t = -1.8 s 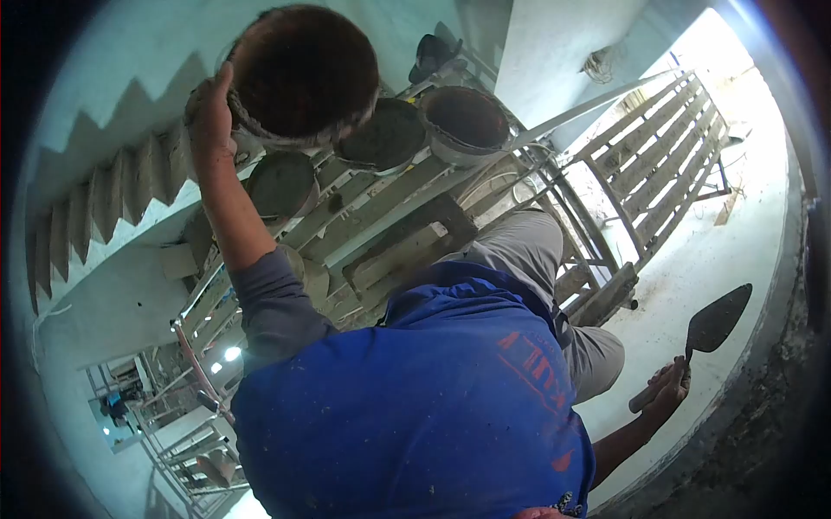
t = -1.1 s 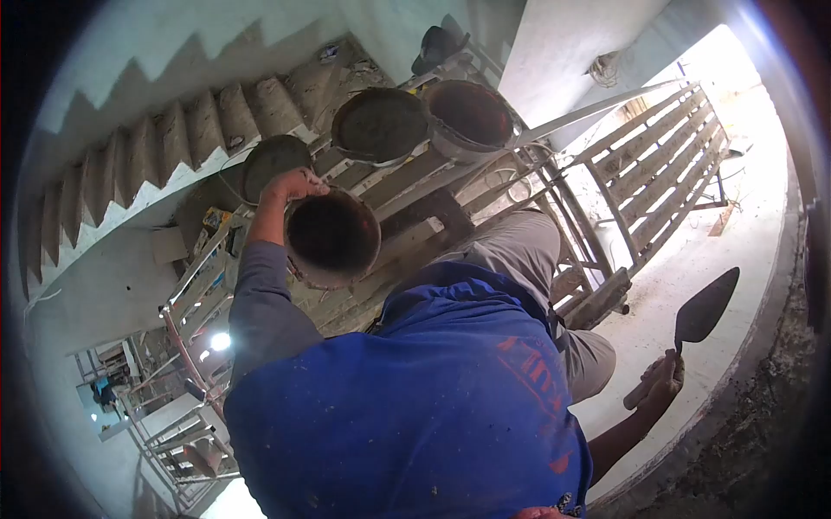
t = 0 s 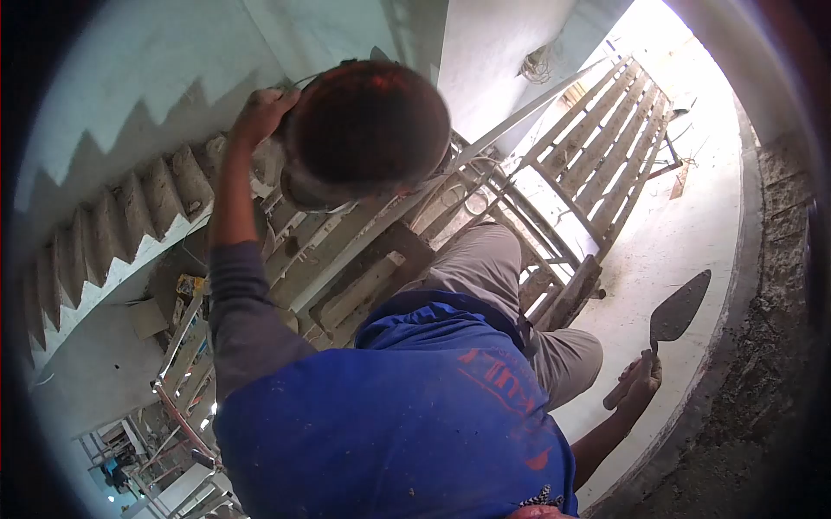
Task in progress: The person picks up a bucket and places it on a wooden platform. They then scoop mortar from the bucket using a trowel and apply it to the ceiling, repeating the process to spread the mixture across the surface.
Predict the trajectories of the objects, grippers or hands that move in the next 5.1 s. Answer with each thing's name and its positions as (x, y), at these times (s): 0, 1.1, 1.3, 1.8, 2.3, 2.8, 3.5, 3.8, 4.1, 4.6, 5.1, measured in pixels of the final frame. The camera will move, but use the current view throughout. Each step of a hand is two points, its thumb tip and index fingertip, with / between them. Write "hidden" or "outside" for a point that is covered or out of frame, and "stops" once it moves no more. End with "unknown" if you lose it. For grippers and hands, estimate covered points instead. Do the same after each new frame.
empty reddish-brown bucket: (367, 130) (418, 127) (419, 127) (421, 99) (418, 89) stops
empty whitish bucket with brown interior: (412, 158) (412, 158) (412, 158) (421, 135) (422, 123) (411, 127) stops
trowel with wooden handle: (669, 322) (665, 338) (664, 340) (671, 345) (672, 340) (678, 331) (675, 343) (673, 358) (680, 358) (681, 376) (681, 380)
left hand: (299, 89)/(285, 113) (387, 136)/(369, 153) (386, 138)/(375, 159) (405, 121)/(405, 123) (410, 104)/(402, 117) (369, 114)/(325, 118) (289, 171)/(291, 184) (279, 184)/(282, 198) (308, 190)/(287, 197) (393, 158)/(384, 144) (349, 124)/(352, 145)
right hand: (649, 350)/(644, 358) (645, 365)/(638, 373) (643, 364)/(636, 373) (650, 370)/(643, 380) (651, 366)/(645, 378) (657, 354)/(649, 363) (656, 363)/(646, 369) (654, 370)/(644, 374) (658, 371)/(648, 373) (660, 392)/(650, 393) (658, 394)/(646, 397)

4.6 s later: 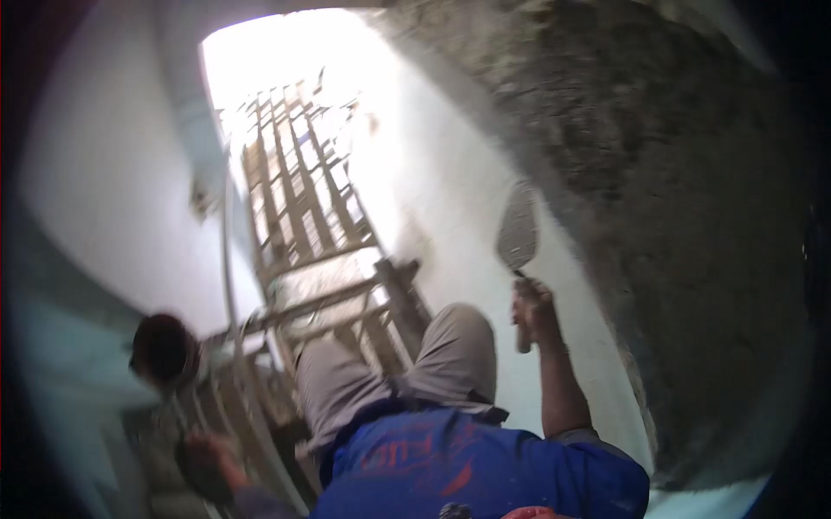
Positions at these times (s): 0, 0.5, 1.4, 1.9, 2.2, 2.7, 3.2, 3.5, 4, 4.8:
bucket of gray mortar: (208, 467) (210, 471) (247, 419) (333, 288) (367, 311) (371, 316) stops
trowel with wooden handle: (518, 247) (524, 244) (540, 251) (627, 309) (632, 357) (492, 307) (388, 321) (402, 308) (387, 311) (362, 328)
left hand: (209, 416)/(194, 417) (167, 448)/(184, 452) (162, 413)/(190, 417) (286, 236)/(290, 262) (360, 280)/(362, 293) (332, 297)/(335, 312) (335, 318)/(330, 326) (323, 313)/(331, 328) (321, 317)/(330, 323) (316, 315)/(335, 328)
right hand: (522, 280)/(518, 289) (525, 279)/(522, 292) (530, 281)/(530, 294) (601, 338)/(593, 355) (616, 387)/(611, 395) (521, 357)/(523, 332) (416, 329)/(416, 326) (434, 316)/(429, 310) (418, 317)/(419, 312) (391, 352)/(395, 356)

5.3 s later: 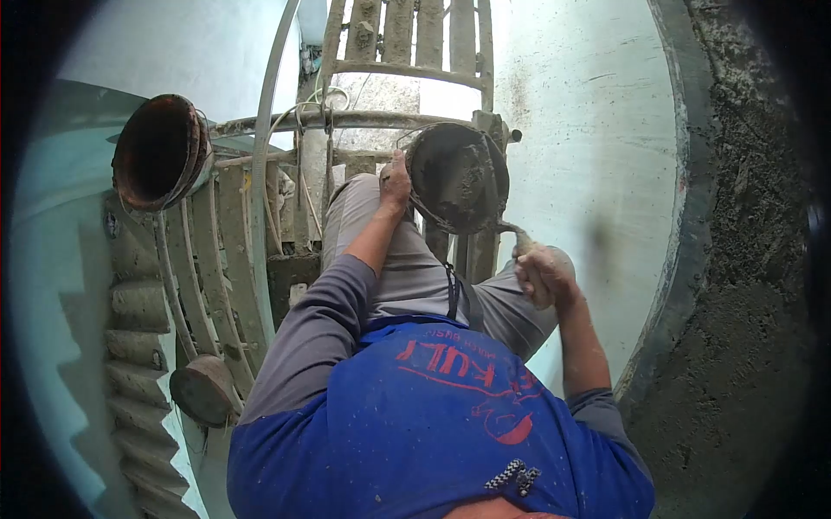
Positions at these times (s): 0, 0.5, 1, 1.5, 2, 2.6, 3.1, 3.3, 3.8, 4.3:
trowel with wooden handle: (484, 202) (472, 183) (447, 199) (453, 198) (488, 197) (453, 206) (479, 185) (483, 180) (452, 202) (467, 191)
left hand: (398, 152)/(403, 170) (398, 149)/(407, 170) (398, 151)/(410, 169) (398, 150)/(407, 173) (396, 149)/(406, 170) (398, 150)/(408, 173) (397, 148)/(406, 163) (399, 153)/(405, 159) (395, 150)/(409, 163) (402, 160)/(402, 151)
right hand: (525, 258)/(516, 256) (513, 203)/(516, 203) (469, 235)/(474, 226) (486, 247)/(483, 249) (527, 256)/(523, 247) (484, 235)/(486, 222) (520, 224)/(519, 217) (544, 220)/(545, 212) (485, 230)/(490, 222) (506, 245)/(511, 236)

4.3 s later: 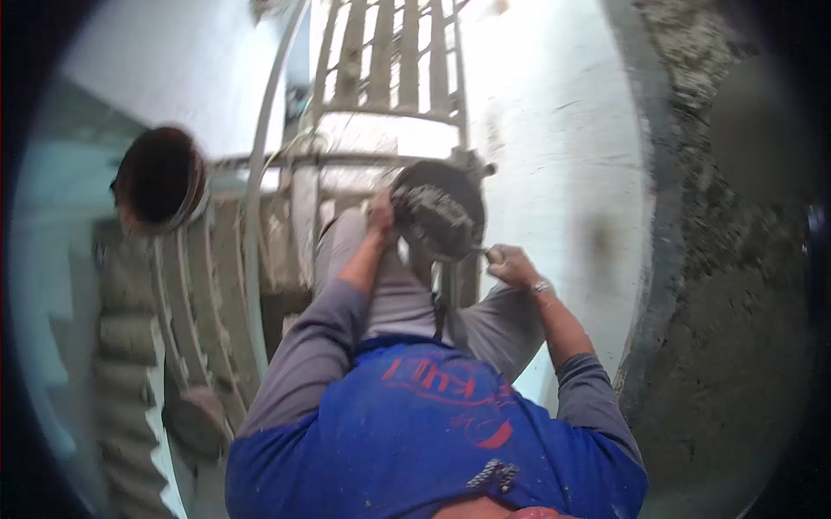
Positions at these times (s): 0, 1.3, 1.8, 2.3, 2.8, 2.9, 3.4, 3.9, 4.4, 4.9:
trowel with wooden handle: (448, 221) hidden hidden hidden hidden hidden (794, 288) (459, 217) (464, 216) (447, 231)
left hand: (387, 195)/(387, 187) (377, 185)/(392, 196) (378, 184)/(395, 190) (385, 183)/(404, 189) (381, 183)/(395, 189) (380, 181)/(400, 187) (382, 183)/(399, 189) (386, 185)/(398, 195) (381, 186)/(397, 196) (387, 195)/(385, 186)

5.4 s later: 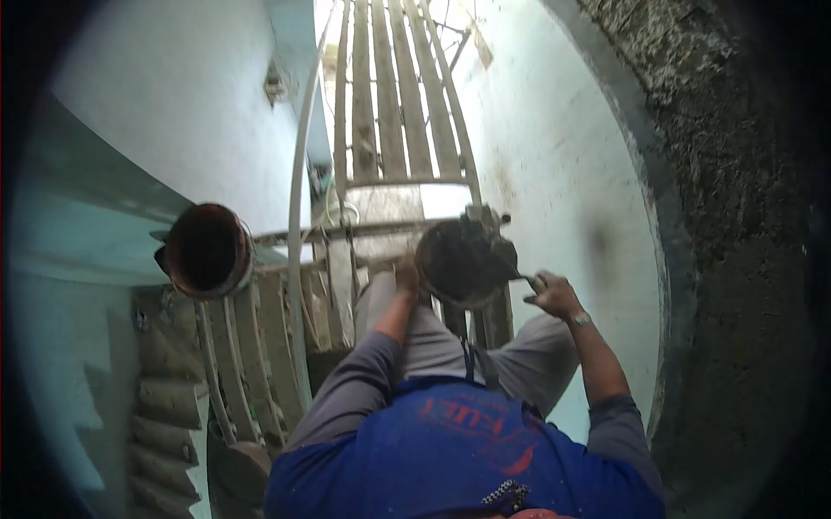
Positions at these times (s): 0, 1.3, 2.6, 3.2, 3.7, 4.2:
trowel with wooden handle: (493, 258) hidden (489, 263) (495, 272) (497, 262) (470, 284)

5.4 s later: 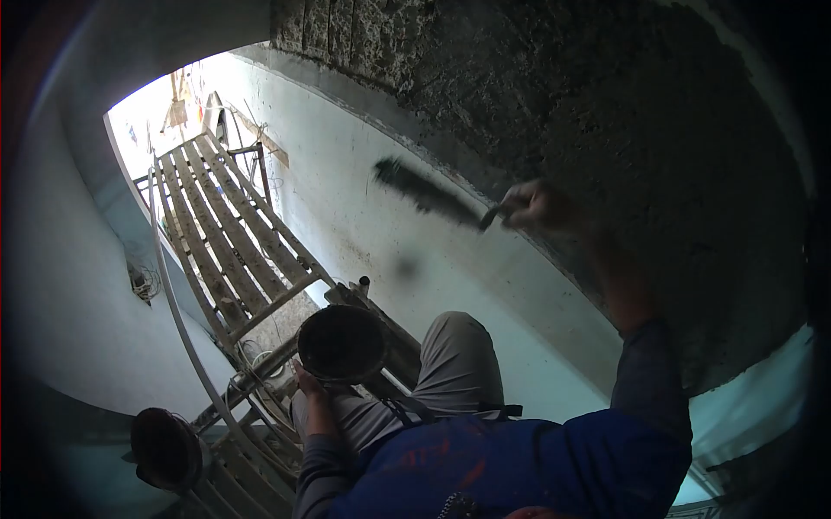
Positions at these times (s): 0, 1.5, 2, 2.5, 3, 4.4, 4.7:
trowel with wooden handle: (439, 199) (511, 53) (517, 97) (521, 94) (597, 40) (520, 261) (488, 307)
left hand: (295, 359)/(310, 351) (295, 359)/(310, 350) (293, 358)/(308, 351) (295, 360)/(310, 354) (294, 360)/(308, 352) (329, 327)/(335, 332) (350, 326)/(355, 332)
right hand: (507, 221)/(509, 218) (565, 87)/(572, 93) (542, 114)/(550, 99) (545, 113)/(554, 105) (629, 69)/(641, 58) (537, 290)/(543, 282) (503, 325)/(511, 318)

